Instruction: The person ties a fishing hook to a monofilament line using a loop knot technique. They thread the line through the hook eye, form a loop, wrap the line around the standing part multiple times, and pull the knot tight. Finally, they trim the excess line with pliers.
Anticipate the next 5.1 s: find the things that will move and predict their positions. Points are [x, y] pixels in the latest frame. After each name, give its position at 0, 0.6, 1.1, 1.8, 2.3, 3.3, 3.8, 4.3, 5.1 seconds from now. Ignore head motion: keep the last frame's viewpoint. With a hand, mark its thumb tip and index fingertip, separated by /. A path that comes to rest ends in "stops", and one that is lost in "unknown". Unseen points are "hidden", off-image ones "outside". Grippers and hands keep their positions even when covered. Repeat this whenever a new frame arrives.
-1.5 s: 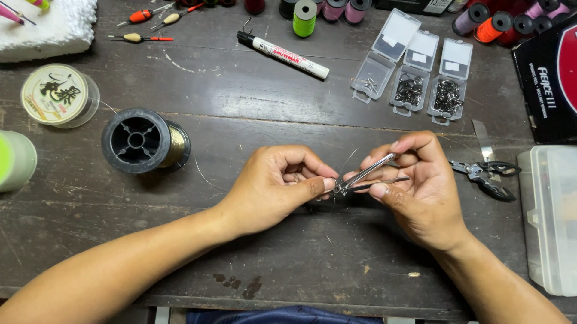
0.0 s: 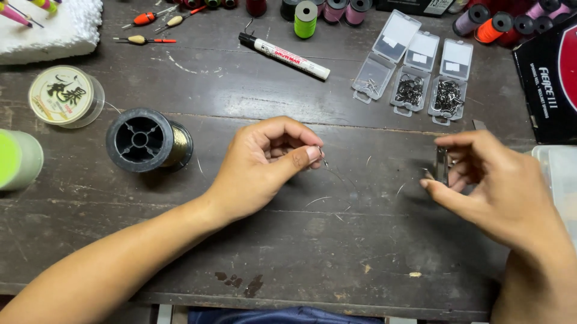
metal nail clipper: [440, 167] [443, 183] stops
small fishing hook: [323, 156] [321, 157] [328, 187] [394, 173] [393, 197] [402, 202] stops
strand of monofilament fishing line: [337, 177] [337, 178] [362, 177] [349, 167] [289, 147] [252, 155] [371, 160] [366, 162] [381, 127]
left hand: [317, 154]/[317, 148] [321, 152]/[320, 149] [344, 170]/[342, 166] [257, 164]/[267, 161] [134, 78]/[143, 92] [60, 87]/[58, 95] [94, 178]/[126, 168] [316, 202]/[324, 124] [331, 147]/[341, 164]
right hand: [431, 189]/[441, 147] [401, 197]/[402, 167] [353, 194]/[348, 218] [428, 182]/[431, 212] [420, 200]/[434, 225] [428, 208]/[453, 230] [451, 169]/[454, 158] [411, 166]/[385, 162] [419, 104]/[421, 111]

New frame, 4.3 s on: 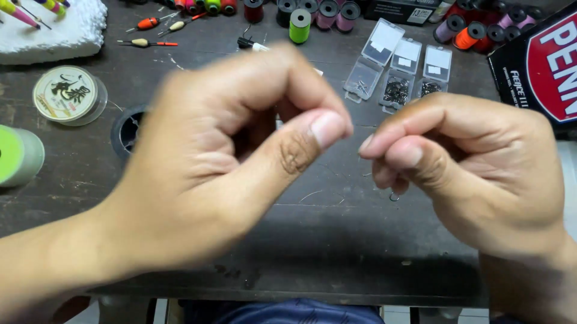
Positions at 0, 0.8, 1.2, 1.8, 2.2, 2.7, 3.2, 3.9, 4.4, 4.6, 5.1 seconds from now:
strand of monofilament fishing line: [356, 144] [369, 124] [362, 142] [364, 136] [366, 136] [332, 139] [321, 153] [317, 154] [328, 157] [333, 161] [348, 140]
left hand: [314, 174]/[319, 112] [325, 141]/[334, 158] [320, 151]/[324, 166] [317, 153]/[318, 166] [316, 156]/[316, 171] [314, 153]/[312, 173] [316, 154]/[306, 179] [289, 156]/[279, 170] [316, 137]/[330, 123] [337, 171]/[327, 154] [306, 152]/[303, 149]
right hand: [394, 147]/[373, 147] [403, 103]/[405, 110] [395, 137]/[403, 132] [408, 118]/[418, 116] [431, 95]/[435, 95] [426, 114]/[433, 72] [324, 164]/[320, 139] [340, 149]/[341, 148] [332, 161]/[333, 162] [335, 160]/[338, 159] [391, 134]/[393, 130]

